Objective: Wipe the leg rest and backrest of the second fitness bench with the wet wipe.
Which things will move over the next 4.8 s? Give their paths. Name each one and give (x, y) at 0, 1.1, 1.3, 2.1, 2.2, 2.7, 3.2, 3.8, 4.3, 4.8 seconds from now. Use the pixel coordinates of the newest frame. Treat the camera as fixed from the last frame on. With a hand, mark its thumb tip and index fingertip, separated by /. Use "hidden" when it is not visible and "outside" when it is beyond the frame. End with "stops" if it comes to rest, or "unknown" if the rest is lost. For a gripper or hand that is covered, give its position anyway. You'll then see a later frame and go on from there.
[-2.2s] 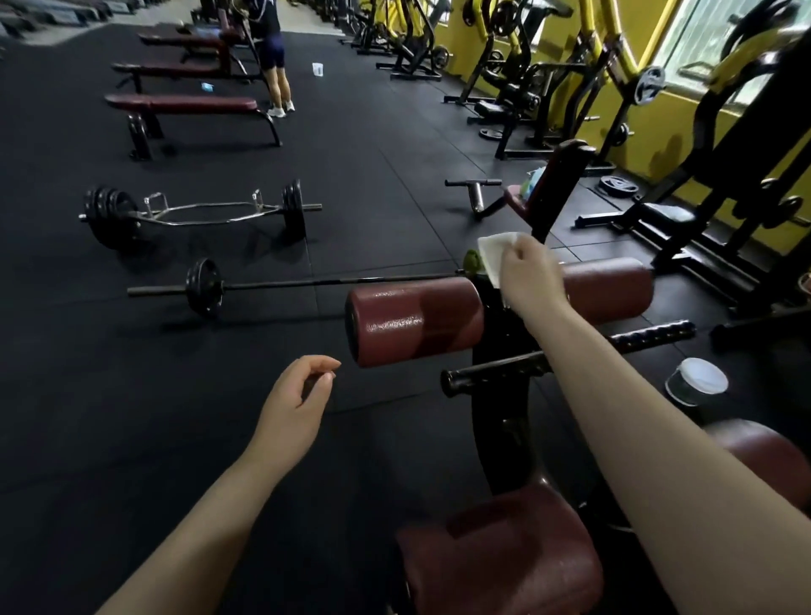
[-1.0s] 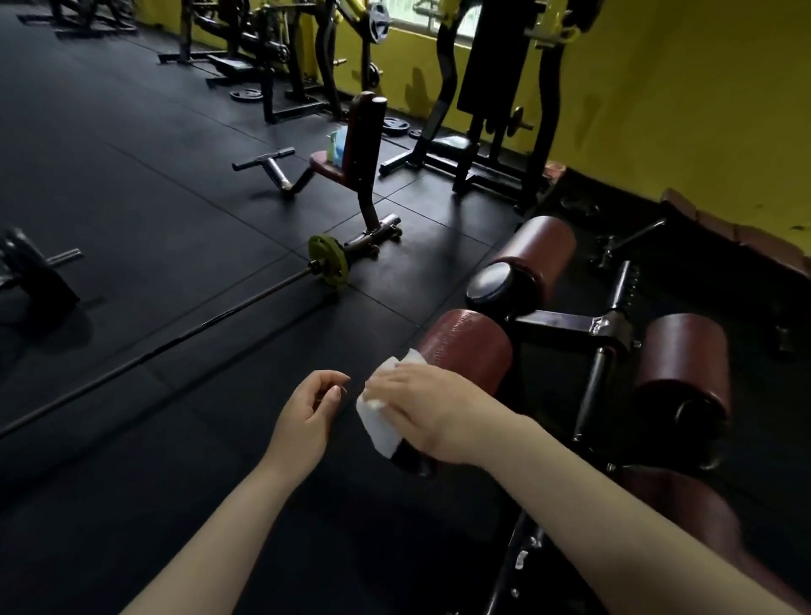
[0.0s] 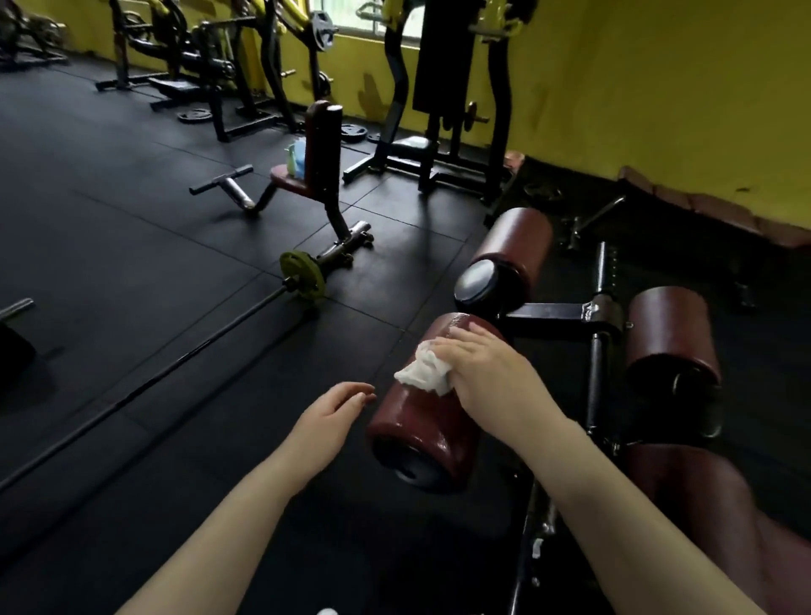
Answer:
white wet wipe: (426, 369) (413, 385) (423, 403) (451, 320) (467, 305) (441, 372) (424, 362) (476, 328) (419, 423) (402, 414)
left hand: (361, 397)/(377, 392) (385, 366)/(415, 390) (370, 358)/(407, 374) (389, 366)/(417, 372) (381, 371)/(412, 373) (378, 355)/(411, 350) (391, 386)/(411, 403) (373, 354)/(409, 359) (380, 371)/(408, 379) (393, 365)/(420, 367)
right hand: (455, 366)/(429, 355) (442, 378)/(413, 365) (444, 397)/(425, 377) (460, 340)/(445, 335) (482, 310)/(472, 309) (452, 403)/(436, 400) (433, 399)/(420, 396) (497, 307)/(487, 303) (434, 395)/(423, 388) (404, 395)/(406, 400)

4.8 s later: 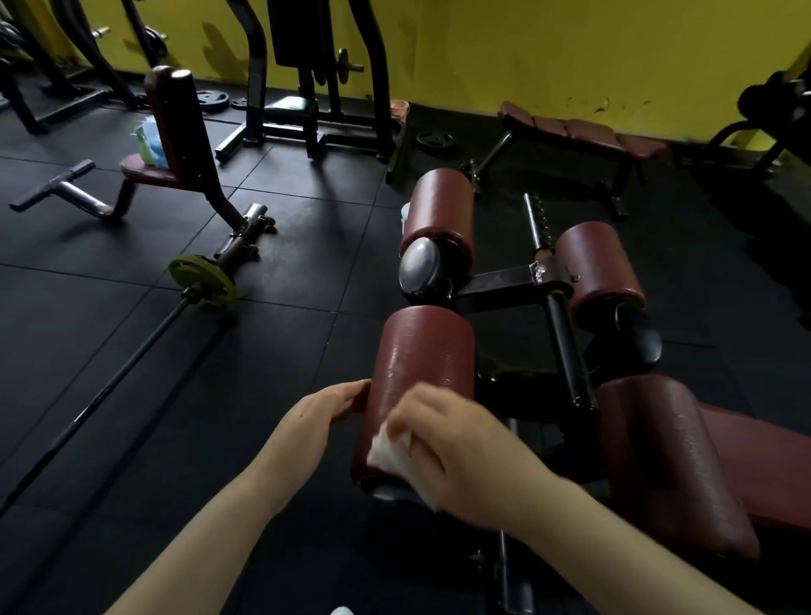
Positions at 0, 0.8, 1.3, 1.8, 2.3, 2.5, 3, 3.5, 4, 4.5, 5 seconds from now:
white wet wipe: (395, 458) (397, 414) (409, 324) (383, 418) (322, 389) (236, 358) (160, 274) (304, 187) (417, 152) (442, 201) (458, 165)
left hand: (360, 391)/(389, 381) (348, 407)/(380, 404) (335, 399)/(373, 387) (328, 394)/(369, 388) (305, 383)/(323, 369) (214, 337)/(216, 344) (139, 264)/(142, 262) (244, 184)/(252, 180) (375, 165)/(385, 158) (405, 169)/(419, 164) (446, 153)/(447, 162)
right hand: (394, 438)/(394, 437) (398, 480)/(374, 479) (416, 293)/(407, 291) (400, 456)/(372, 464) (320, 346)/(317, 350) (250, 318)/(257, 322) (169, 249)/(167, 260) (320, 181)/(302, 166) (423, 146)/(434, 137) (432, 202)/(437, 205) (437, 167)/(447, 165)

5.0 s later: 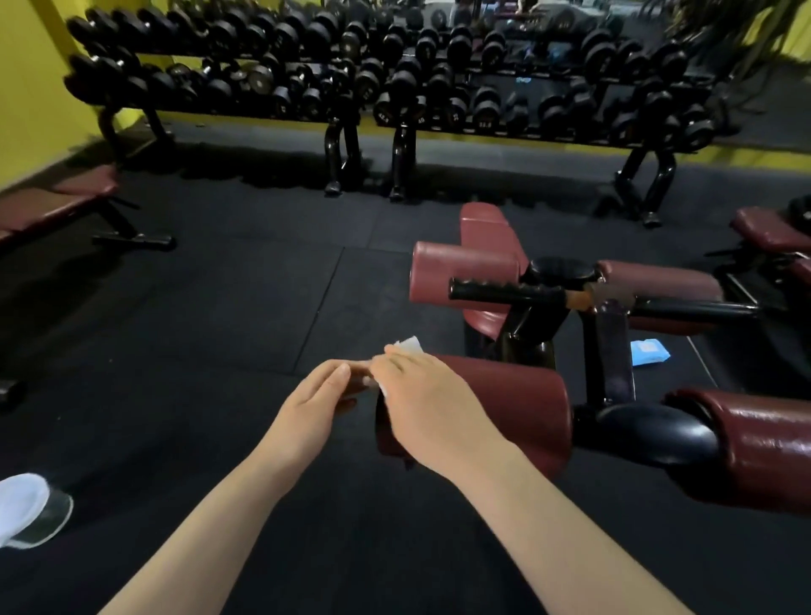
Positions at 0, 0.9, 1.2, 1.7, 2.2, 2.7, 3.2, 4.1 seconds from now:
white wet wipe: (405, 349) (347, 372) (527, 424) (382, 408) (448, 372) (541, 382) (508, 385) (451, 373)
left hand: (342, 365)/(373, 367) (370, 308)/(394, 322) (405, 342)/(423, 343) (394, 306)/(418, 348) (363, 343)/(380, 350) (375, 331)/(398, 350) (355, 346)/(386, 344) (357, 353)/(396, 347)
right hand: (393, 385)/(372, 369) (366, 363)/(368, 353) (555, 448)/(557, 394) (404, 398)/(402, 381) (462, 383)/(463, 385) (563, 373)/(566, 387) (528, 378)/(529, 377) (469, 363)/(473, 367)

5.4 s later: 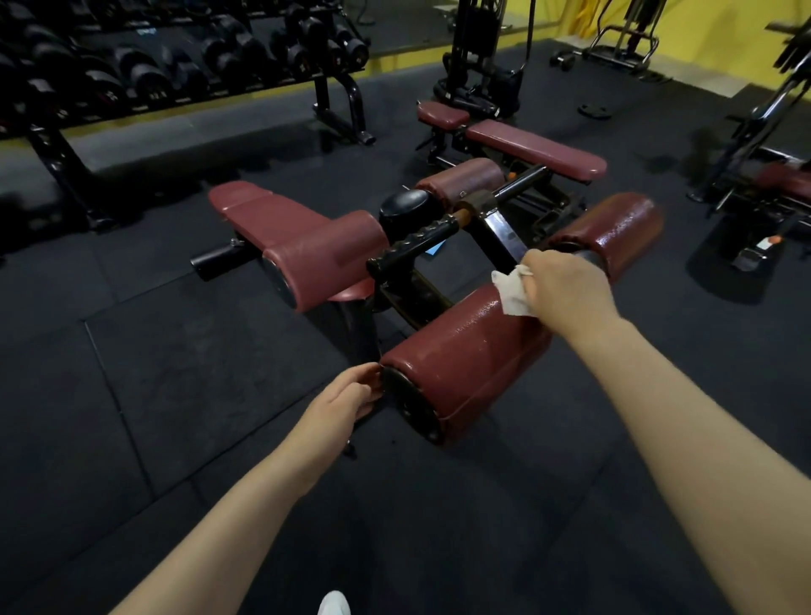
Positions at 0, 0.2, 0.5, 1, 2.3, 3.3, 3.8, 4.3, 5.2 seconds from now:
white wet wipe: (512, 290) (399, 373) (450, 336) (371, 384) (476, 295) (402, 286) (287, 236) (349, 184) (315, 203)
left hand: (360, 387)/(382, 361) (361, 393)/(389, 367) (362, 398)/(384, 354) (362, 386)/(381, 355) (375, 391)/(391, 349) (243, 350)/(264, 330) (195, 308)/(212, 289) (238, 241)/(254, 228) (296, 253)/(306, 269)
right hand: (525, 269)/(533, 270) (399, 359)/(401, 360) (451, 307)/(450, 304) (372, 378)/(379, 378) (478, 279)/(476, 280) (400, 263)/(409, 273) (296, 209)/(290, 222) (354, 186)/(347, 181) (304, 221)/(289, 218)

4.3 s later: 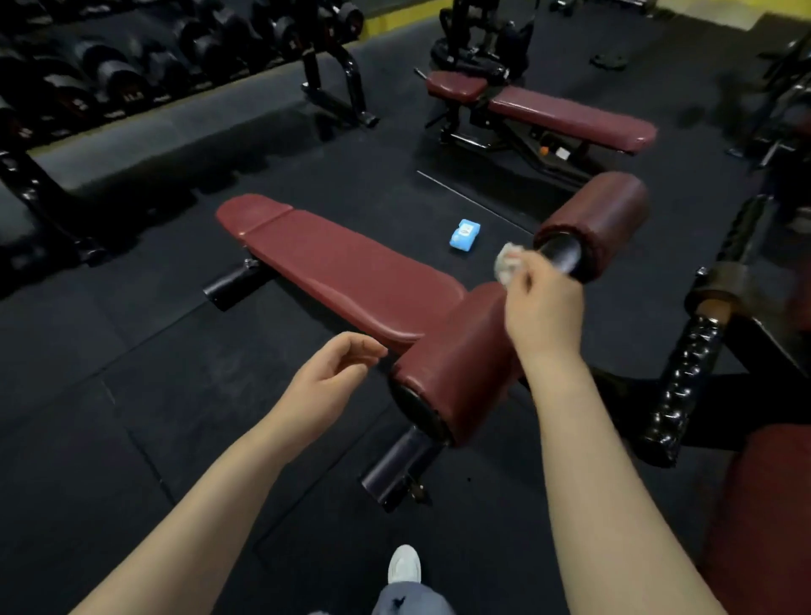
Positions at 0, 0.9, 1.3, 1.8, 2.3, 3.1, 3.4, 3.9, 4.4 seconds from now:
white wet wipe: (508, 264) (463, 299) (497, 310) (439, 357) (452, 313) (430, 332) (422, 350) (398, 363) (496, 292)
left hand: (359, 368)/(385, 352) (410, 346)/(427, 367) (382, 313)/(421, 329) (397, 344)/(423, 368) (387, 333)/(412, 347) (388, 326)/(414, 341) (393, 347)/(420, 368) (376, 335)/(403, 343) (389, 328)/(419, 345)
right hand: (520, 269)/(502, 258) (455, 332)/(425, 324) (515, 312)/(494, 295) (429, 393)/(403, 371) (457, 336)/(436, 324) (451, 357)/(430, 334) (446, 359)/(427, 337) (425, 389)/(399, 367) (516, 294)/(498, 277)

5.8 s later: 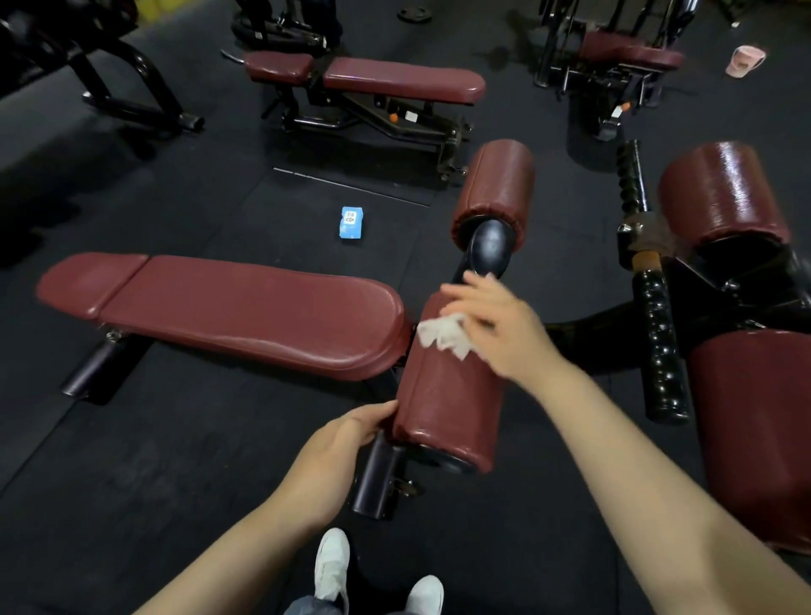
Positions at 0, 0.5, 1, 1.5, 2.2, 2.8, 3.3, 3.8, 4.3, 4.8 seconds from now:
white wet wipe: (447, 334) (423, 406) (450, 395) (400, 287) (488, 170) (494, 173) (487, 151) (497, 171) (485, 181) (484, 184)
left hand: (395, 414)/(406, 422) (392, 402)/(408, 406) (377, 378)/(406, 358) (389, 270)/(389, 266) (423, 195)/(426, 194) (456, 170)/(464, 160) (480, 143)/(487, 134) (469, 187)/(482, 186) (456, 182)/(457, 193) (447, 171)/(467, 189)
right hand: (465, 320)/(444, 315) (448, 426)/(414, 412) (462, 395)/(443, 383) (405, 258)/(407, 253) (501, 150)/(490, 145) (501, 195)/(487, 178) (503, 135)/(502, 133) (517, 150)/(509, 156) (496, 180)/(494, 178) (490, 187)/(486, 181)

